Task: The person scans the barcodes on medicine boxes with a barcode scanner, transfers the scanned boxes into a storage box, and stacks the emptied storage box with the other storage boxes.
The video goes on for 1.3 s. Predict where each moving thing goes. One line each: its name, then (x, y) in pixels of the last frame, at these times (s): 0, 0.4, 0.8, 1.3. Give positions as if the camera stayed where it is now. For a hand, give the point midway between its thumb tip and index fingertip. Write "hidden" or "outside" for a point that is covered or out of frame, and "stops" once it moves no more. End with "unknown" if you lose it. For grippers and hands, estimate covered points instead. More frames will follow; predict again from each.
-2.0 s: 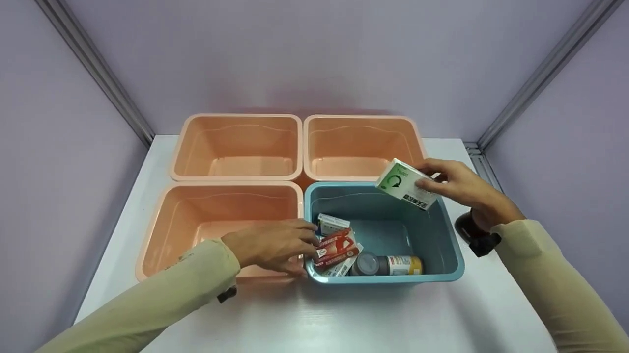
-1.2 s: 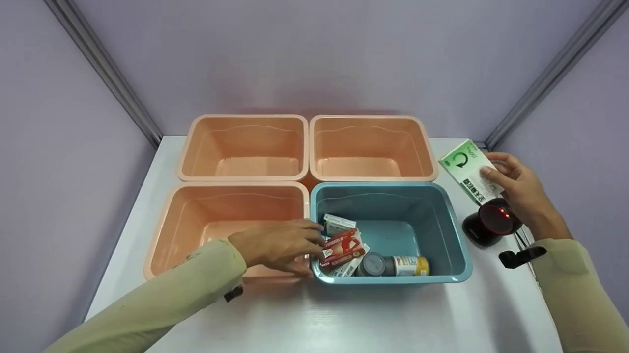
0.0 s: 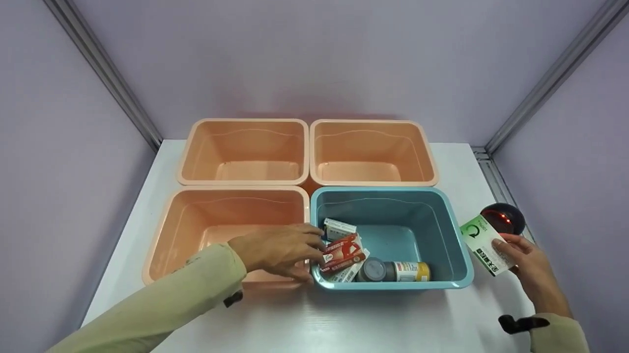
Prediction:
green and white medicine box: (488, 245) (494, 248) (495, 236) (470, 177)
right hand: (492, 237) (501, 241) (502, 227) (482, 172)

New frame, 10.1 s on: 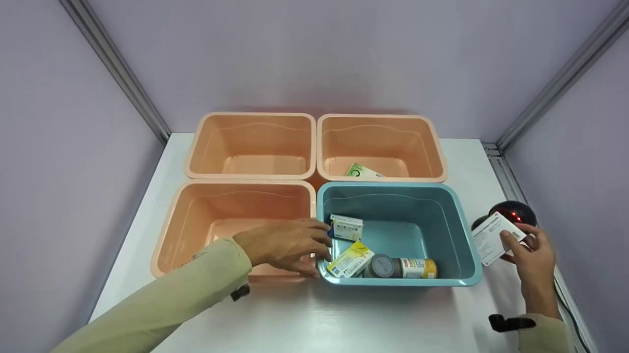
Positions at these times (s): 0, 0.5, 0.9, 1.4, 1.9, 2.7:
right hand: (506, 226) (504, 235) (504, 238) (496, 234) (504, 231) unknown

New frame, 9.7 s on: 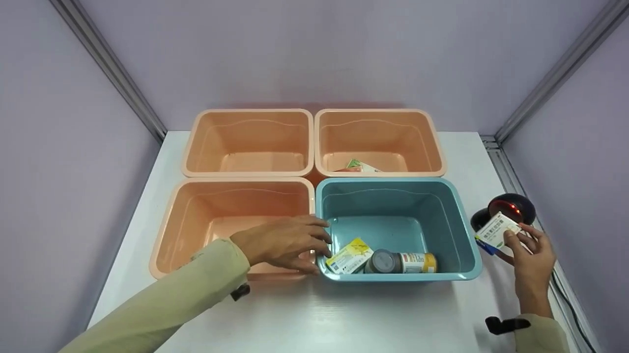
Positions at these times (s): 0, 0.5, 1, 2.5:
small white and blue medicine box: (497, 233) (489, 233) (496, 182) (360, 160)
right hand: (510, 225) (500, 227) (509, 176) unknown

